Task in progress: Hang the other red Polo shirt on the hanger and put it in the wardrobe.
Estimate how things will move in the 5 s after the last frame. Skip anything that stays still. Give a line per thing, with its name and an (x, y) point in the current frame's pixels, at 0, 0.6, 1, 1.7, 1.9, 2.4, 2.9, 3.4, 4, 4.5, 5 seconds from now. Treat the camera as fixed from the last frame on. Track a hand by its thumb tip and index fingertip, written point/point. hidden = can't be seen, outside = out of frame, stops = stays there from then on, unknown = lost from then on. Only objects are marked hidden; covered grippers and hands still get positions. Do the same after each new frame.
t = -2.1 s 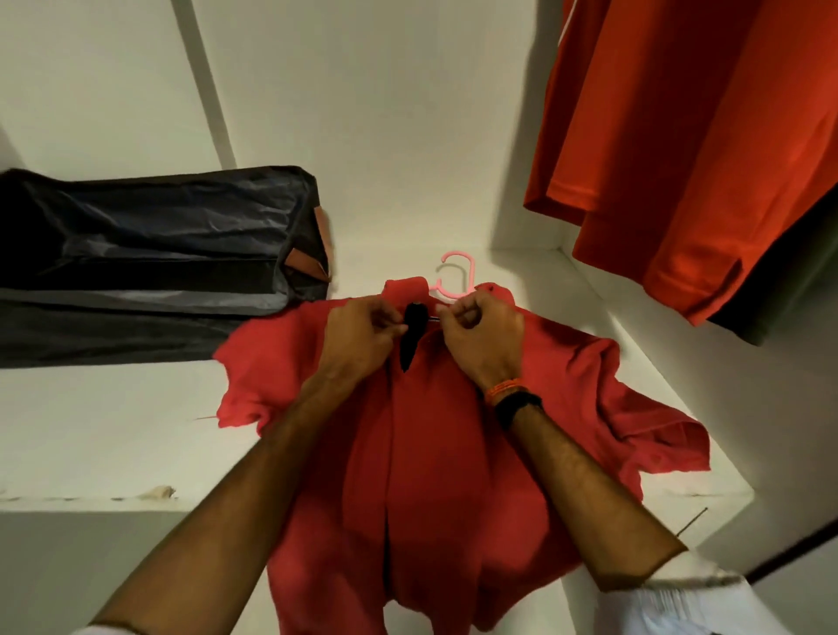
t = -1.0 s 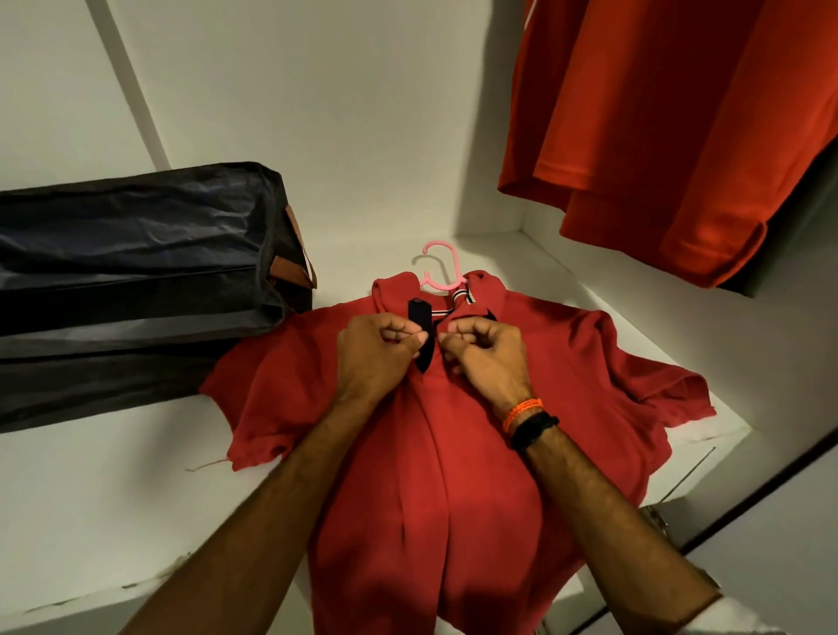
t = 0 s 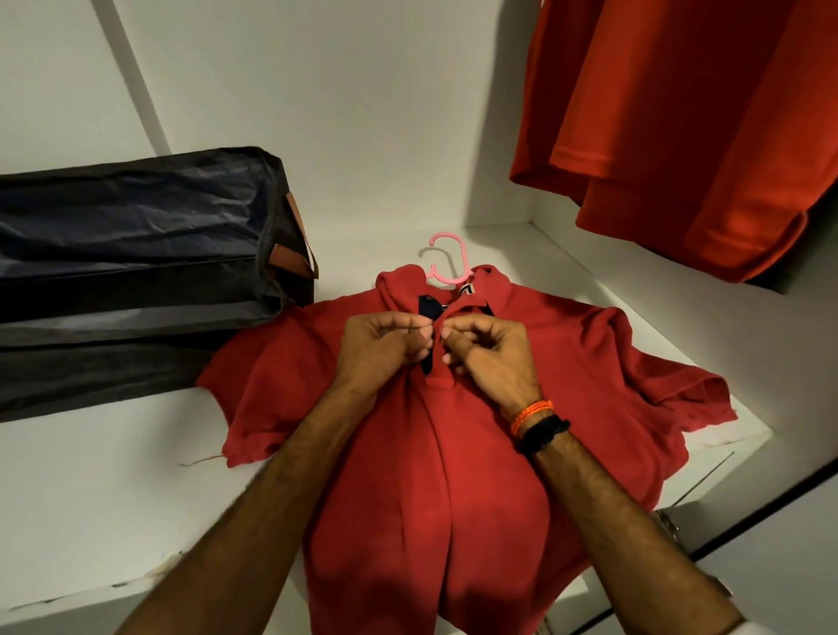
left hand: (427, 334)/(429, 325) (436, 340)/(428, 334) (422, 333)/(421, 336) (427, 339)/(432, 334) (430, 344)/(427, 335) (425, 338)/(428, 332) (429, 335)/(434, 335) (422, 338)/(422, 332) (418, 309)/(416, 307) (414, 312)/(430, 309) (432, 300)/(432, 294)
right hand: (442, 334)/(439, 331) (436, 345)/(446, 326) (438, 344)/(454, 322) (424, 354)/(438, 334) (447, 350)/(442, 331) (448, 331)/(444, 323) (439, 338)/(448, 325) (441, 337)/(478, 312) (454, 320)/(468, 302) (448, 310)/(442, 305) (451, 304)/(447, 302)

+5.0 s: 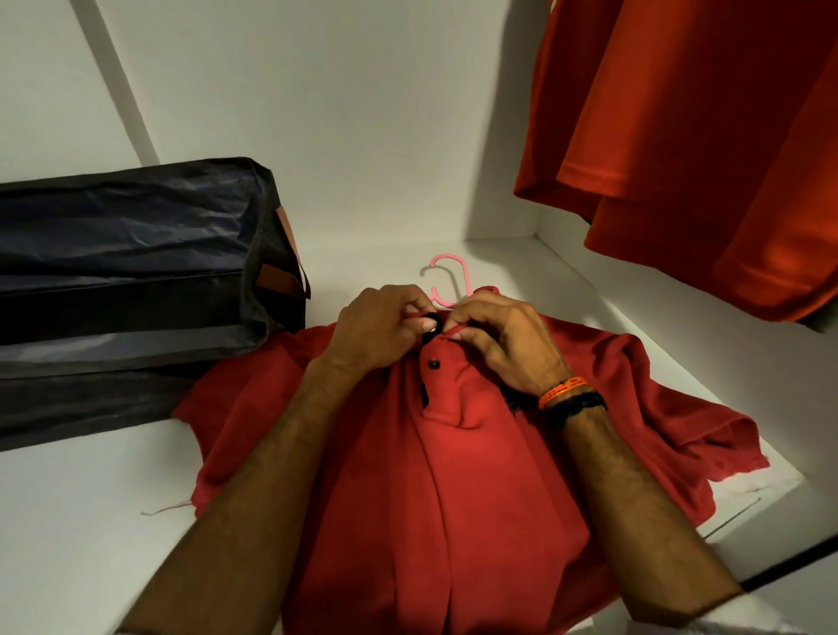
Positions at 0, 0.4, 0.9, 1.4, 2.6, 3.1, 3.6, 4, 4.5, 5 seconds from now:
red polo shirt: (456, 469) (452, 467) (454, 471) (452, 471) (457, 475) (463, 470) (460, 463) (456, 483) outside outside
pink plastic hanger: (449, 304) (449, 304) (449, 304) (449, 304) (449, 304) (449, 304) (452, 312) (469, 293) (580, 315) hidden
left hand: (433, 323)/(433, 316) (434, 306)/(438, 309) (440, 325)/(437, 295) (437, 349)/(427, 291) (453, 351)/(430, 302) (452, 321)/(430, 296) (437, 326)/(419, 309) (452, 294)/(434, 283) (583, 322)/(524, 285) unknown
right hand: (453, 329)/(448, 326) (446, 327)/(440, 325) (447, 332)/(443, 317) (449, 341)/(445, 326) (461, 336)/(468, 311) (461, 304)/(476, 305) (464, 312)/(485, 309) (492, 291)/(502, 287) (618, 314)/(620, 265) unknown

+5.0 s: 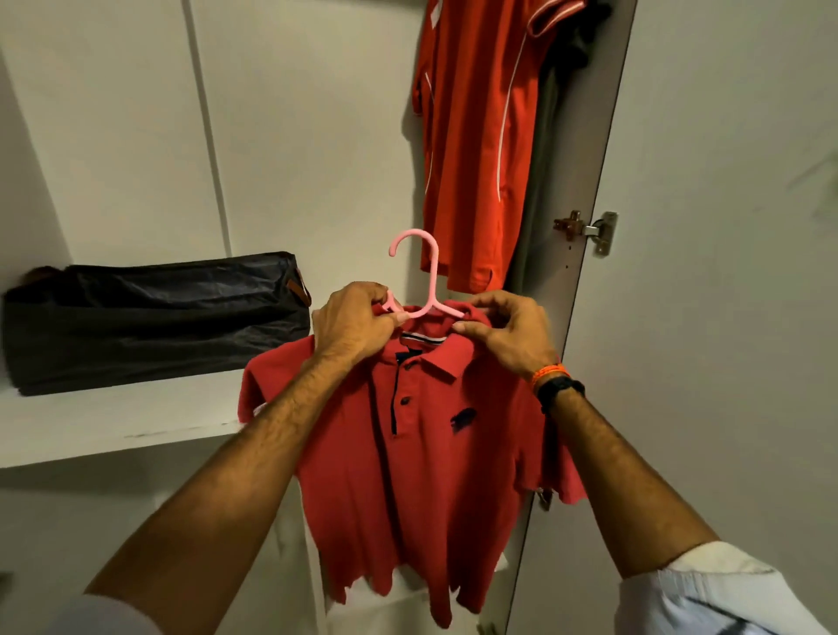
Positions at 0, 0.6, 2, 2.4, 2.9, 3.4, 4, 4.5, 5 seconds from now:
red polo shirt: (416, 461) (376, 513) (373, 562) (365, 567) (360, 548) (338, 560) (365, 571) (368, 544) (352, 548)
pink plastic hanger: (419, 312) (371, 334) (351, 392) (352, 391) (355, 386) (347, 397) (362, 385) (369, 384) (361, 385)
left hand: (406, 310)/(396, 305) (365, 331)/(348, 327) (275, 365)/(284, 370) (327, 358)/(303, 379) (270, 392)/(291, 387) (268, 389)/(283, 397) (304, 375)/(281, 406) (280, 436)/(301, 402) (309, 379)/(293, 381)
right hand: (450, 328)/(463, 305) (449, 328)/(456, 339) (361, 385)/(377, 375) (366, 384)/(376, 374) (364, 384)/(382, 377) (354, 396)/(371, 391) (373, 377)/(386, 378) (378, 377)/(392, 377) (372, 379)/(381, 378)

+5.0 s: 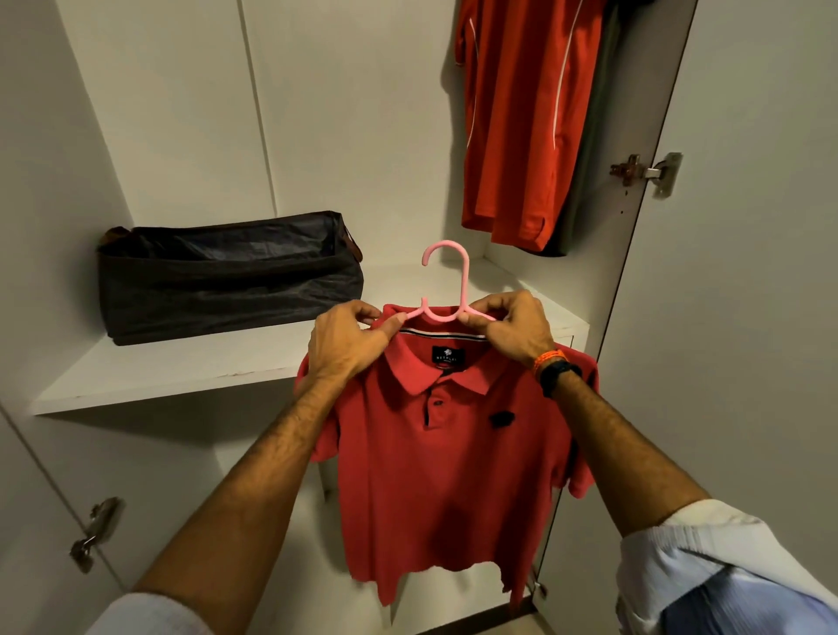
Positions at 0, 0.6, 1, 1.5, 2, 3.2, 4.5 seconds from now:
red polo shirt: (448, 456) (449, 470) (439, 466) (409, 457) (417, 459) (450, 442) (393, 455)
pink plastic hanger: (445, 318) (439, 321) (430, 317) (424, 311) (421, 309) (481, 296) (395, 307)
left hand: (400, 312)/(382, 317) (403, 335)/(390, 342) (420, 328)/(405, 318) (408, 312)/(406, 318) (409, 308)/(406, 316) (323, 321)/(322, 331) (390, 303)/(382, 311)
right hand: (456, 312)/(462, 312) (450, 316)/(456, 314) (442, 312)/(448, 313) (470, 315)/(469, 317) (446, 308)/(452, 295) (499, 291)/(502, 301) (512, 348)/(510, 334)

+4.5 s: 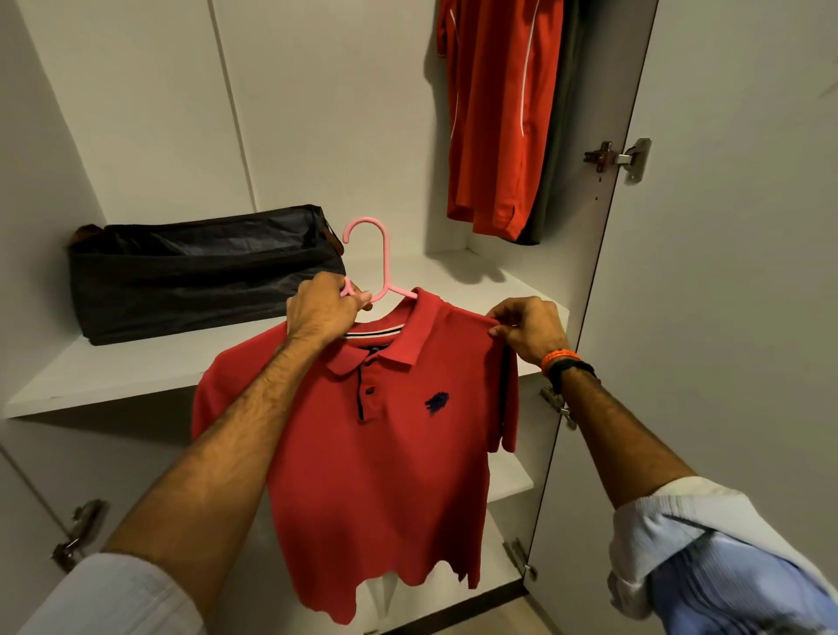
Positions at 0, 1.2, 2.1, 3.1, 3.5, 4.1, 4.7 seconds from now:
red polo shirt: (377, 443) (415, 466) (451, 372) (447, 73) outside outside outside
pink plastic hanger: (375, 296) (404, 304) (434, 199) outside outside outside outside
left hand: (369, 292)/(362, 301) (391, 305)/(378, 301) (434, 263)/(428, 235) outside outside outside outside
right hand: (492, 333)/(490, 320) (430, 298)/(435, 312) (464, 192)/(469, 205) outside outside outside outside

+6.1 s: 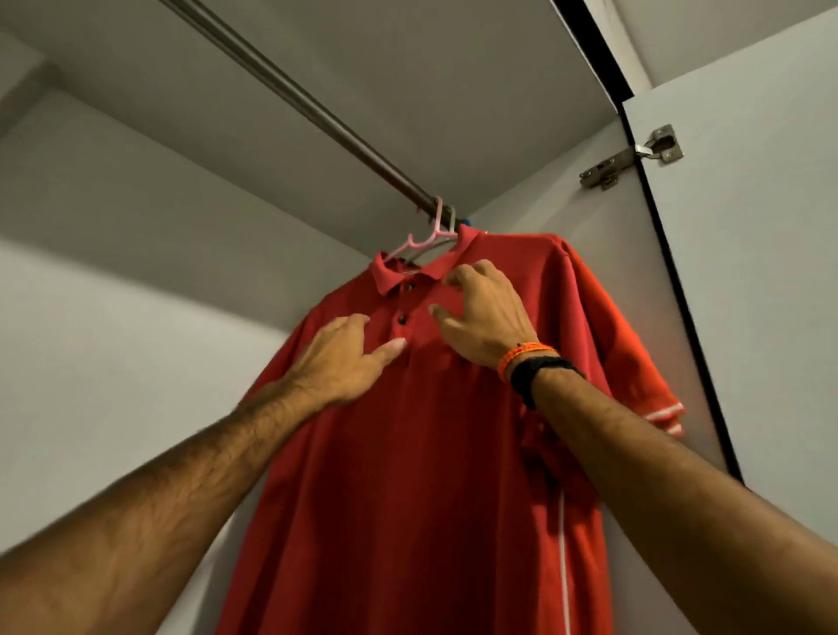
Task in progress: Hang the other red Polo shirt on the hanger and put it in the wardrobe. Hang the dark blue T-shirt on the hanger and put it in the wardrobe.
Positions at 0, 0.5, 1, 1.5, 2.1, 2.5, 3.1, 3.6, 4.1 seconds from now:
left hand: (401, 339)/(364, 313) (575, 597)/(503, 520) unknown
right hand: (432, 307)/(448, 282) (662, 613)/(671, 528) unknown

